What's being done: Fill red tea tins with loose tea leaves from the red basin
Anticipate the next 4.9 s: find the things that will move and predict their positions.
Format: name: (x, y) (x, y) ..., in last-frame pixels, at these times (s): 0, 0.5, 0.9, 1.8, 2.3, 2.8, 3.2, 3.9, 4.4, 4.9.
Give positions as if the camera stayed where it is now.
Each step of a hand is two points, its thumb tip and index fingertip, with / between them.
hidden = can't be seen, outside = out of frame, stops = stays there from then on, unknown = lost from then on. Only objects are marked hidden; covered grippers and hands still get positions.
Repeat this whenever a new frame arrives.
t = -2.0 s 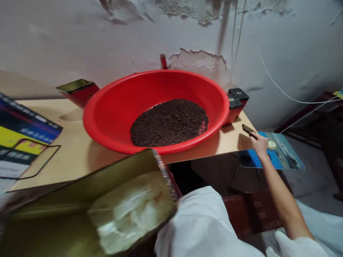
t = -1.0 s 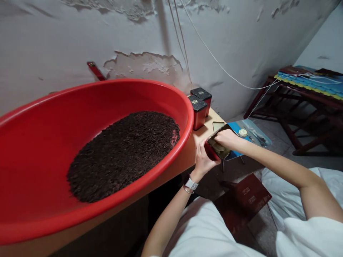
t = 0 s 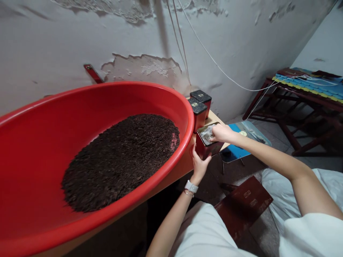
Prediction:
red tea tin: (208, 142) (216, 143) (216, 146) (213, 145) (216, 143) (214, 142) stops
clear plastic liner bag: (208, 134) (215, 129) (210, 127) (213, 133) (214, 131) (212, 131) (213, 131) (211, 132) stops
left hand: (211, 153)/(198, 142) (209, 142)/(210, 133) (214, 137)/(218, 132) (207, 148)/(210, 147) (206, 148)/(207, 144) (203, 139)/(204, 140) (200, 131)/(200, 134) (203, 143)/(202, 142) (208, 145)/(209, 146) (205, 153)/(209, 151)
right hand: (212, 138)/(215, 138) (228, 121)/(227, 124) (221, 140)/(217, 140) (222, 120)/(224, 117) (224, 117)/(226, 115) unknown

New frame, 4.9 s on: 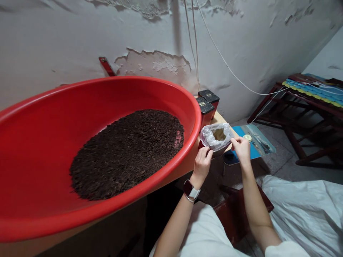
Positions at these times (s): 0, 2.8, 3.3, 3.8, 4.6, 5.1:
red tea tin: (217, 143) (233, 160) outside (26, 167) (29, 173) (81, 155)
clear plastic liner bag: (217, 136) (239, 156) outside (16, 157) (21, 167) (88, 149)
left hand: (209, 153)/(213, 152) (234, 183)/(216, 148) (47, 167)/outside (38, 191)/outside (44, 194)/outside (70, 182)/(43, 147)

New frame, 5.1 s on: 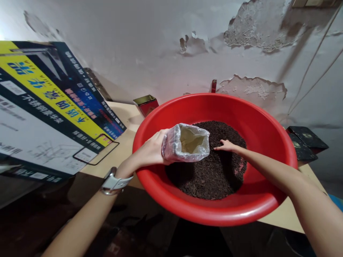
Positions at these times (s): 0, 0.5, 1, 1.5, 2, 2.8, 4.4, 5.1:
red tea tin: (183, 144) (182, 141) (182, 138) (182, 139) (182, 139) (181, 136) stops
clear plastic liner bag: (188, 142) (187, 137) (186, 134) (186, 135) (185, 135) (184, 132) stops
left hand: (172, 160)/(174, 131) (173, 157)/(170, 129) (173, 155)/(169, 127) stops
right hand: (214, 149)/(219, 142) (213, 162)/(211, 152) (208, 161)/(207, 155) (212, 133)/(212, 130) (184, 133)/(180, 127) (196, 119)/(197, 118) (186, 123)/(188, 116) (191, 118)/(193, 123)

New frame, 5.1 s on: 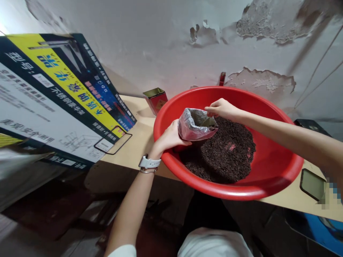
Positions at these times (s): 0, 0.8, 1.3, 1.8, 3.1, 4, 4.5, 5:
right hand: (205, 109)/(207, 115) (212, 159)/(209, 149) (212, 160)/(208, 149) (215, 151)/(211, 143) (195, 128)/(188, 123) (215, 159)/(219, 157) (214, 168)/(213, 153) (212, 155)/(209, 147)

